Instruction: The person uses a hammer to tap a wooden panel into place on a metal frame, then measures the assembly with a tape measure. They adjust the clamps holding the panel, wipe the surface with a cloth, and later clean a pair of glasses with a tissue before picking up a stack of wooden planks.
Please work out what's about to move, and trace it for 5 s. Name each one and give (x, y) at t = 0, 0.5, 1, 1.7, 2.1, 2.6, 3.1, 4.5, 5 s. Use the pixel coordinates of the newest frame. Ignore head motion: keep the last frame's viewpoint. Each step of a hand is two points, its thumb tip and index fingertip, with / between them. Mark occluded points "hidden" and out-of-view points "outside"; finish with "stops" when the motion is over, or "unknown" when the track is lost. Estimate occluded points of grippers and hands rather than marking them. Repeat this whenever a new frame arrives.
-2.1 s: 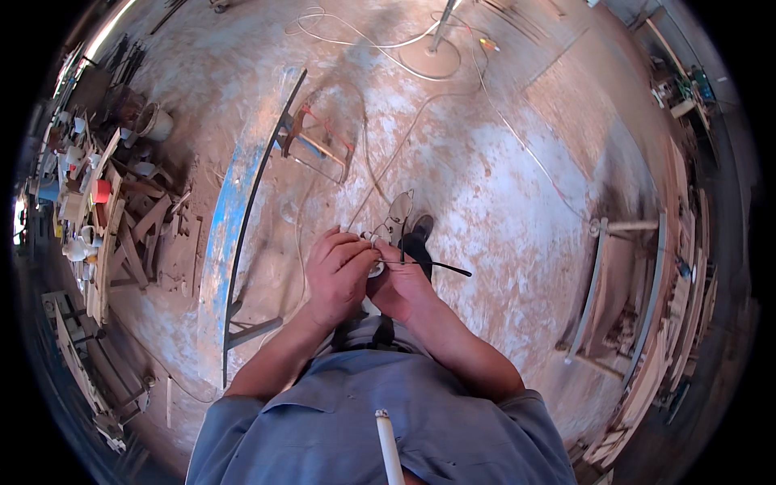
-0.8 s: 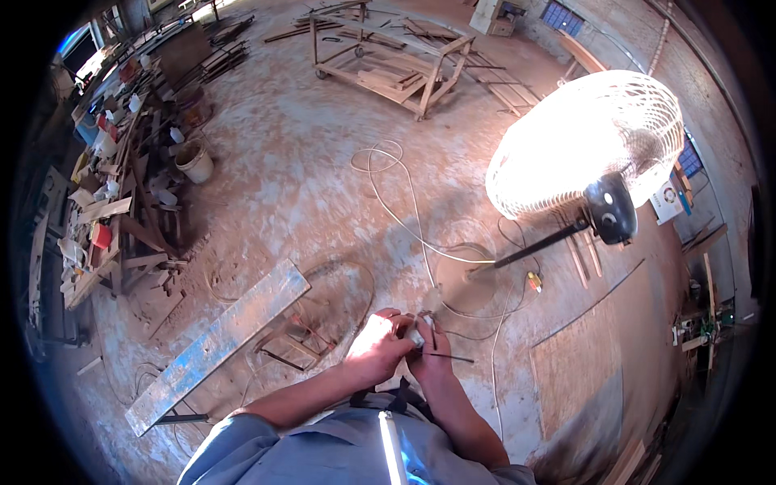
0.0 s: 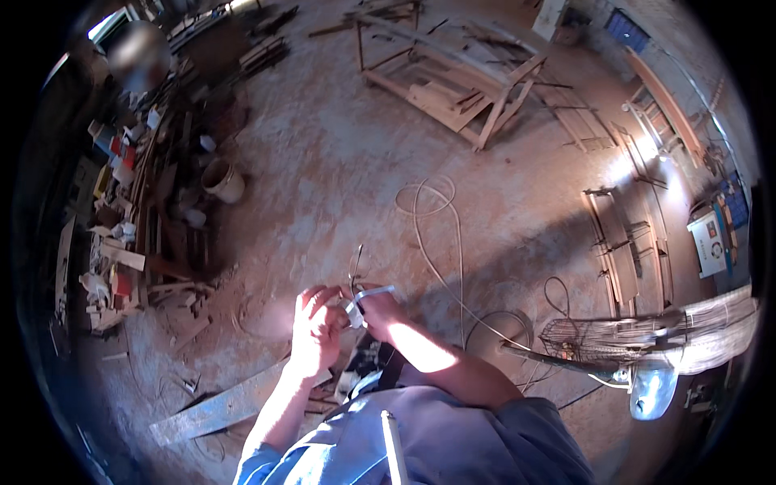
metal-framed eyeglasses: (355, 297) (298, 187) (249, 152) (231, 119) (223, 114) (183, 142) (180, 198) (226, 215) (207, 216)
crumpled white tissue: (355, 314) (317, 193) (258, 159) (237, 125) (228, 118) (194, 147) (191, 191) (240, 207) (224, 213)
left hand: (339, 319)/(341, 313) (277, 200)/(276, 190) (230, 159)/(228, 150) (214, 125)/(214, 118) (212, 116)/(211, 110) (190, 142)/(182, 141) (195, 179)/(187, 179) (232, 215)/(230, 216) (213, 216)/(216, 217)
right hand: (346, 285)/(342, 297) (321, 177)/(307, 182) (255, 151)/(248, 155) (234, 119)/(230, 123) (224, 116)/(219, 120) (190, 145)/(186, 153) (191, 200)/(195, 209) (238, 209)/(241, 214) (222, 214)/(224, 221)

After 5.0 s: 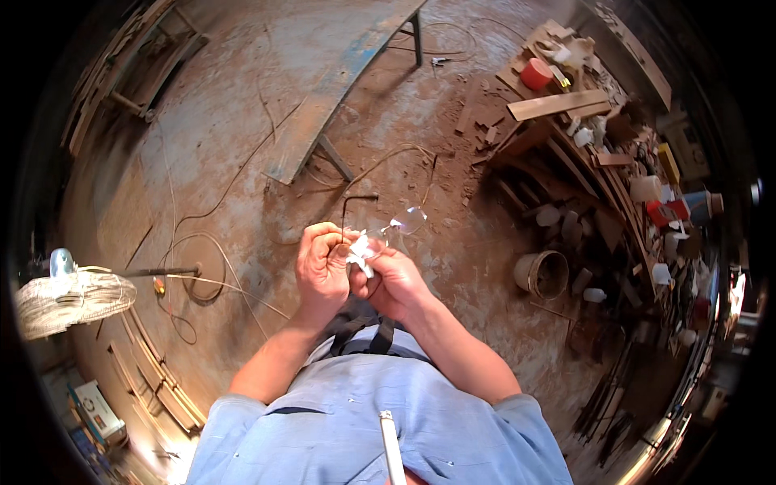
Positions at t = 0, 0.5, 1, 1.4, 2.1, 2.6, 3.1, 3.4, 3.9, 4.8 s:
metal-framed eyeglasses: (378, 234) (338, 230) (251, 286) (73, 249) hidden hidden hidden hidden hidden hidden
crumpled white tissue: (361, 253) (418, 238) (356, 256) (394, 189) (269, 23) (125, 74) (139, 30) (161, 7) outside outside
left hand: (347, 241)/(348, 241) (295, 228)/(295, 227) (195, 303)/(198, 300) (53, 287)/(58, 293) (40, 157)/(34, 153) (154, 100)/(152, 90) (163, 60)/(165, 56) (175, 41)/(176, 39) (213, 21)/(218, 19) outside
right hand: (364, 250)/(353, 244) (425, 229)/(418, 229) (306, 250)/(304, 250) (104, 224)/(96, 206) (80, 80)/(84, 82) (162, 98)/(161, 105) (167, 56)/(173, 61) (177, 36)/(179, 41) outside outside

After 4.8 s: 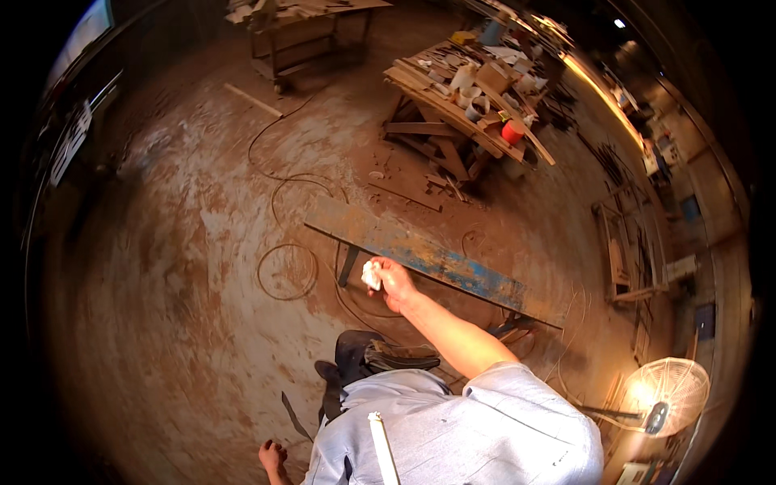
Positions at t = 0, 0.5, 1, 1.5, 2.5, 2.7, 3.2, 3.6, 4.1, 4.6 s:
crumpled white tissue: (371, 275) (321, 178) outside outside hidden hidden hidden hidden hidden hidden
left hand: (274, 444)/(269, 437) (214, 361)/(217, 364) (193, 225)/(196, 220) outside unknown
right hand: (373, 264)/(368, 262) (328, 225)/(325, 224) (409, 104)/(406, 111) (302, 378)/(303, 383) (148, 405)/(151, 402) (144, 389)/(147, 388) outside (191, 474)/(193, 471) outside outside

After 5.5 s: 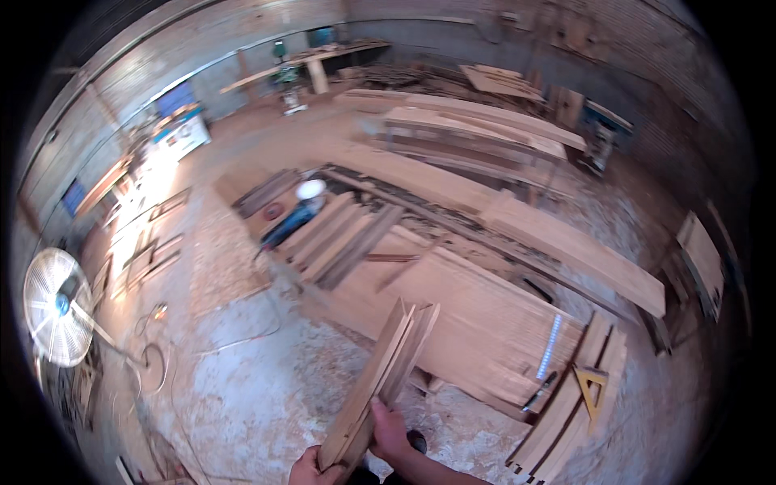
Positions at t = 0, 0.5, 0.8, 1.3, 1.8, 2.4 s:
stack of slotted wooden planks: (380, 386) (253, 441) (203, 456) (149, 452) (128, 452) (114, 450)
left hand: (341, 468)/(326, 453) outside outside outside (141, 478)/(152, 480) (124, 467)/(127, 473)
right hand: (372, 399)/(366, 395) (260, 438)/(246, 442) (203, 463)/(202, 463) (138, 442)/(139, 455) (117, 437)/(124, 453) (115, 438)/(117, 441)

